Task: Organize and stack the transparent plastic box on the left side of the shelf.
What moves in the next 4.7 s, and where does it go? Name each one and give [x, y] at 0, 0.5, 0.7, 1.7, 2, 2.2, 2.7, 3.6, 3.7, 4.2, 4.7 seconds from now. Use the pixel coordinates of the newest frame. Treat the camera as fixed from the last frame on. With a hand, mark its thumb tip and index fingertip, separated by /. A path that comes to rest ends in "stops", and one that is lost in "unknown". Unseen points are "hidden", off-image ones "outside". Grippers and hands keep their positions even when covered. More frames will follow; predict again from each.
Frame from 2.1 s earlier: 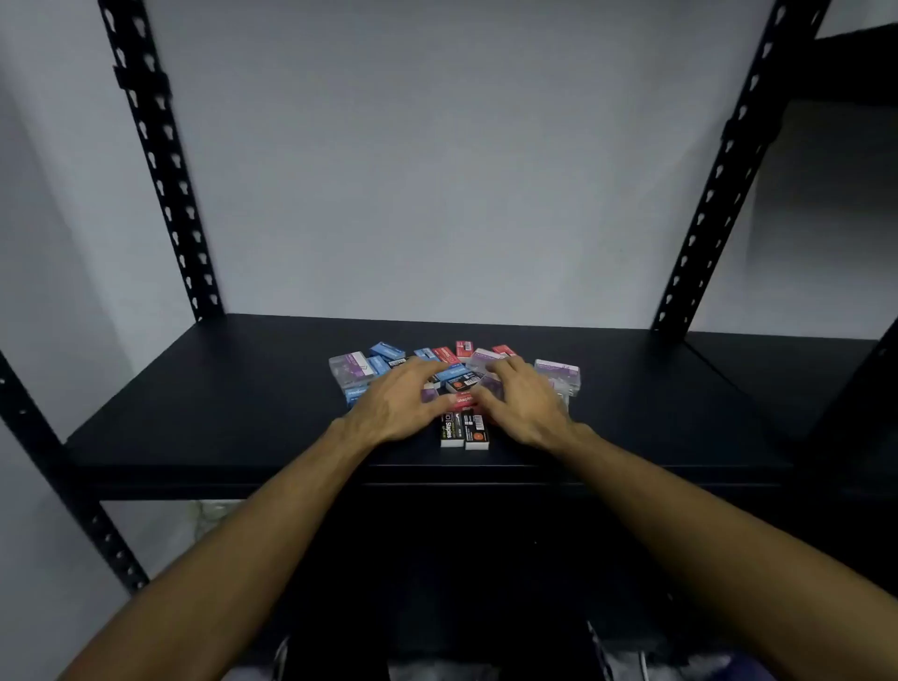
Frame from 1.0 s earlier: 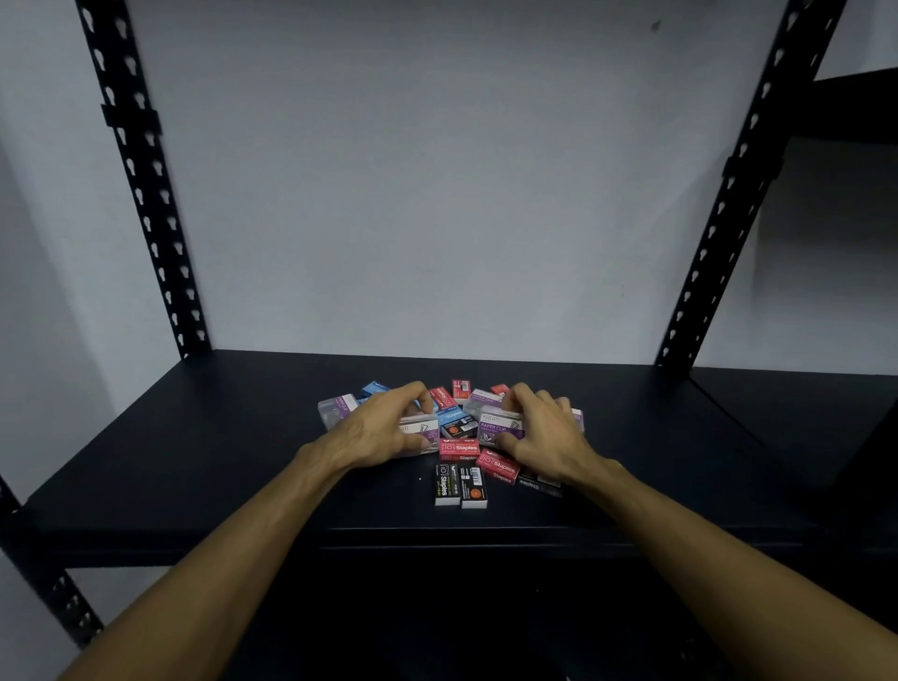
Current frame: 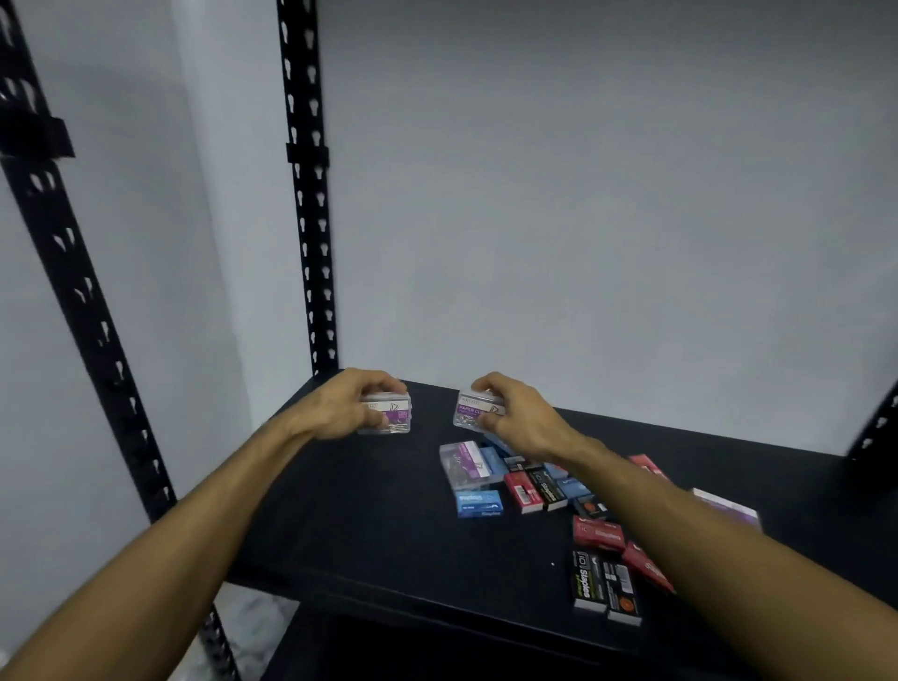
clear plastic box with purple label: [387, 413] [354, 421] [352, 418] stops
clear plastic box with purple label: [478, 411] [417, 420] [409, 419] [408, 412] stops
clear plastic box with purple label: [466, 463] [466, 463] [466, 463] [466, 463] [466, 463] [466, 463] [471, 457] [492, 467] [486, 475] [460, 459] [355, 436]
clear plastic box with purple label: [630, 481] [630, 481] [630, 481] [630, 481] [630, 481] [630, 481] [631, 484] [639, 484] [638, 486] [617, 463] [475, 435]
left hand: [380, 423]/[400, 395] [349, 431]/[371, 404] [348, 428]/[369, 402] [398, 400]/[394, 353] [479, 431]/[476, 386] [493, 466]/[490, 423] [481, 476]/[476, 426] [488, 469]/[485, 442] [484, 479]/[491, 449] [452, 466]/[468, 440] [346, 446]/[365, 419]
right hand: [478, 415]/[472, 388] [423, 426]/[411, 404] [415, 422]/[402, 401] [473, 398]/[473, 368] [559, 417]/[555, 389] [610, 442]/[606, 415] [633, 487]/[639, 465] [640, 497]/[642, 463] [640, 499]/[639, 463] [621, 469]/[611, 446] [488, 441]/[477, 419]

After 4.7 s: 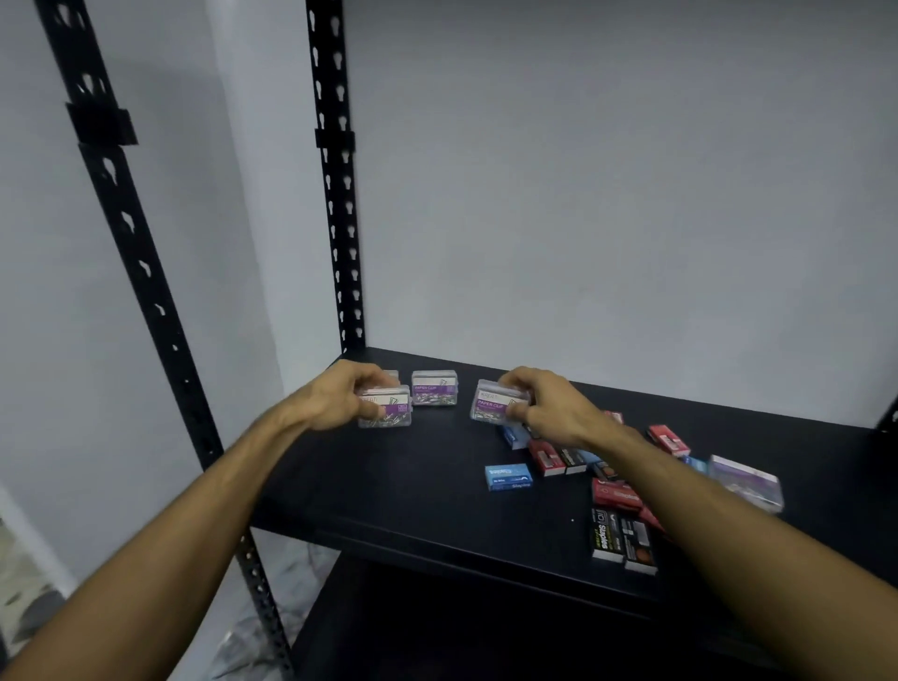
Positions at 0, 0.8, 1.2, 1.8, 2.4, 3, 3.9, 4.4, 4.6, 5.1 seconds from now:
clear plastic box with purple label: [384, 406] [365, 420] [365, 414] stops
clear plastic box with purple label: [498, 403] [428, 418] stops
clear plastic box with purple label: [738, 523] [738, 523] [738, 523] [738, 523] [738, 523] [743, 510] [711, 497] [677, 464] [616, 439] [445, 424]
clear plastic box with purple label: [745, 482] [745, 482] [745, 482] [745, 482] [745, 482] [742, 479] [782, 494] [763, 474] [715, 453] [540, 427]
left hand: [377, 414]/[394, 389] [360, 427]/[377, 400] [362, 422]/[369, 389] [475, 383]/[478, 362] [714, 482]/[716, 458] [780, 540]/[723, 511] [705, 512]/[731, 479] [672, 479]/[694, 445] [610, 455]/[629, 421] [435, 440]/[453, 404]
right hand: [510, 410]/[500, 389] [437, 418]/[429, 395] [440, 416]/[438, 379] [569, 414]/[565, 397] [769, 469]/[761, 453] [752, 482]/[755, 459] [783, 511]/[798, 484] [766, 488]/[762, 446] [718, 467]/[712, 425] [541, 438]/[529, 404]

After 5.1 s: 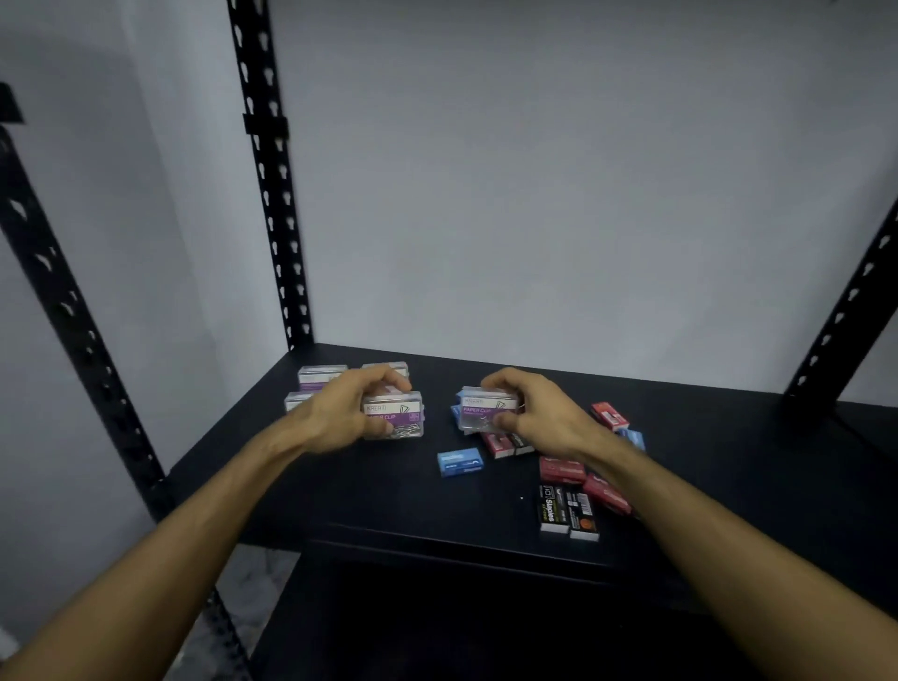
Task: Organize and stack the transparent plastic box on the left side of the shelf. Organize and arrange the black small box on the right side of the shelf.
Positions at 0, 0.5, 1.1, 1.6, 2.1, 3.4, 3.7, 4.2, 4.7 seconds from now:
clear plastic box with purple label: [394, 414] [297, 446] [301, 443] stops
clear plastic box with purple label: [488, 410] [383, 440] [382, 439] [378, 439] [368, 439] stops
small black staple box: [553, 510] [553, 510] [553, 510] [553, 510] [553, 510] [551, 504] [545, 500] [541, 475] [537, 478]
small black staple box: [581, 515] hidden hidden hidden hidden [580, 512] [578, 508] [591, 498] [595, 488]
left hand: [385, 431]/[402, 394] [295, 462]/[310, 424] [301, 459]/[315, 422] [301, 454]/[311, 415] [327, 387]/[331, 357] [565, 528]/[562, 475] [557, 522]/[550, 479] [531, 489]/[563, 460] [531, 475]/[556, 452]
right hand: [490, 421]/[477, 389] [386, 450]/[371, 418] [380, 448]/[369, 417] [382, 449]/[374, 412] [440, 429]/[435, 398] [574, 540]/[567, 490] [558, 534]/[558, 475] [595, 511]/[569, 467] [604, 468]/[588, 436]

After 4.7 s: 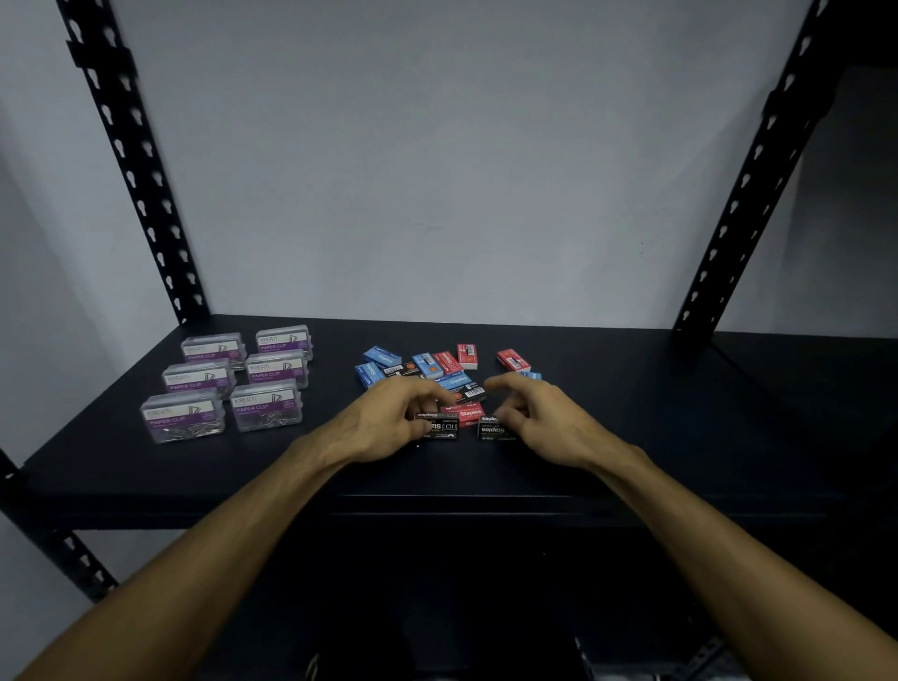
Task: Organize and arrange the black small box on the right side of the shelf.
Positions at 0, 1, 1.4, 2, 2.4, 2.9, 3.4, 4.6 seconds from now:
small black staple box: [439, 425] [443, 420] [511, 363] [616, 361] [616, 378] [618, 373] stops
small black staple box: [494, 428] [494, 417] [590, 358] [676, 372] [672, 383] [666, 382] [660, 369] [663, 367]
left hand: [431, 423]/[455, 398] [446, 426]/[457, 413] [508, 376]/[516, 361] [618, 380]/[622, 358] [613, 390]/[635, 365] [617, 382]/[619, 366] [624, 372]/[632, 358] [450, 348]/[448, 338]
right hand: [498, 408]/[486, 380] [487, 422]/[480, 411] [581, 364]/[577, 355] [672, 381]/[658, 366] [674, 393]/[669, 373] [674, 383]/[656, 377] [667, 368]/[645, 360] [503, 357]/[494, 343]

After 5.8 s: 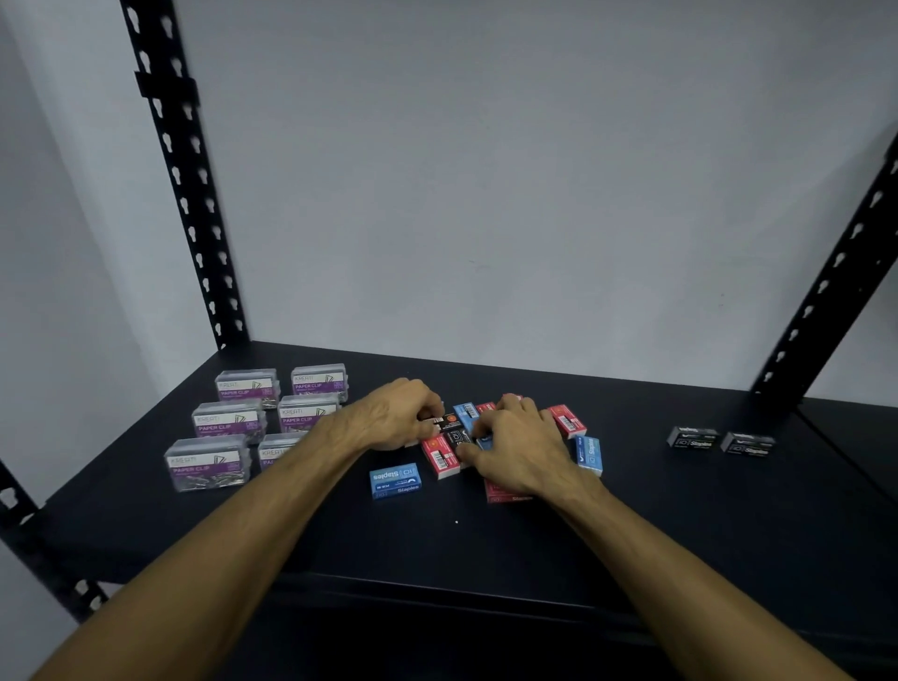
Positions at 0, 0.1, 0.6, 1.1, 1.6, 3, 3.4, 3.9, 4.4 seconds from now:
small black staple box: [442, 421] [440, 421] [442, 417] [442, 416] [447, 416] [443, 414] [442, 417] [466, 410] [611, 436]
small black staple box: [459, 442] [459, 440] [487, 447] [487, 450] [485, 451] [486, 450] [485, 451] [519, 439] [693, 465]
left hand: [437, 430]/[440, 421] [437, 434]/[440, 423] [432, 404]/[447, 401] [431, 395]/[447, 395] [447, 414]/[458, 399] [437, 417]/[441, 407] [432, 419]/[451, 408] [456, 413]/[473, 397] [589, 438]/[609, 425]
right hand: [456, 445]/[474, 429] [453, 445]/[473, 430] [481, 452]/[485, 430] [490, 455]/[477, 434] [499, 455]/[483, 432] [488, 449]/[477, 431] [493, 448]/[475, 432] [531, 437]/[516, 423] [708, 471]/[685, 463]

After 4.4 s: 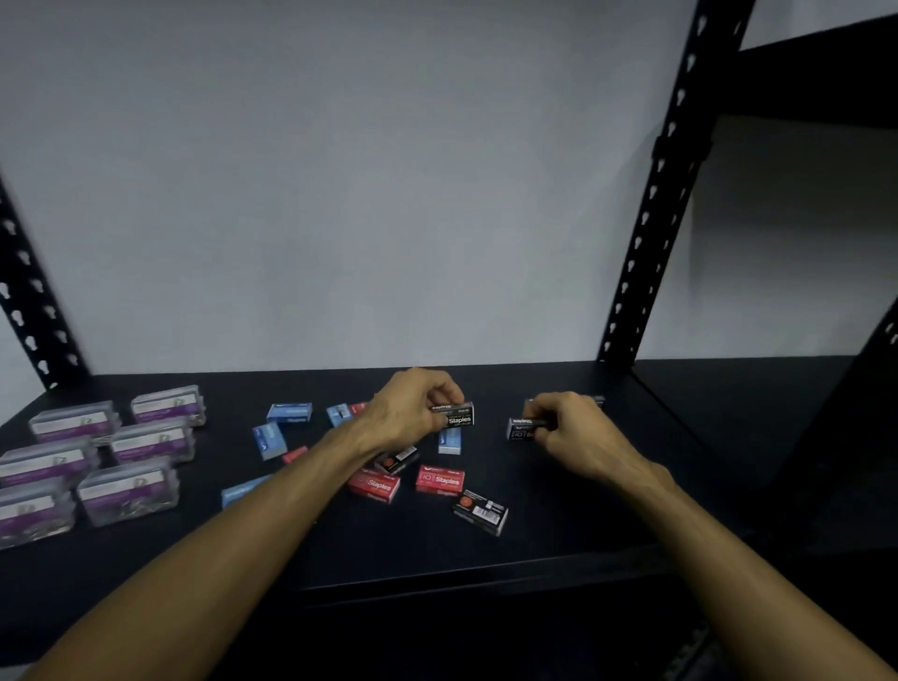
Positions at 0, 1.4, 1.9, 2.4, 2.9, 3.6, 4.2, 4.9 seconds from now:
small black staple box: [453, 414] [555, 423] stops
small black staple box: [526, 428] [600, 422] stops
small black staple box: [397, 458] [397, 458] [397, 458] [403, 453] [411, 452] [406, 444] [430, 430] [546, 447]
small black staple box: [480, 511] [480, 511] [480, 511] [473, 510] [466, 508] [485, 498] [511, 473] [610, 448]
left hand: [444, 420]/[459, 406] [545, 428]/[553, 405] [448, 407]/[447, 396] [411, 462]/[400, 448] [409, 458]/[406, 450] [402, 428]/[403, 426] [428, 435]/[434, 425] [543, 452]/[546, 447]
right hand: [544, 432]/[525, 429] [613, 425]/[600, 404] [521, 423]/[517, 406] [446, 496]/[452, 475] [457, 508]/[462, 496] [488, 464]/[479, 479] [513, 478]/[509, 476] [617, 450]/[615, 454]

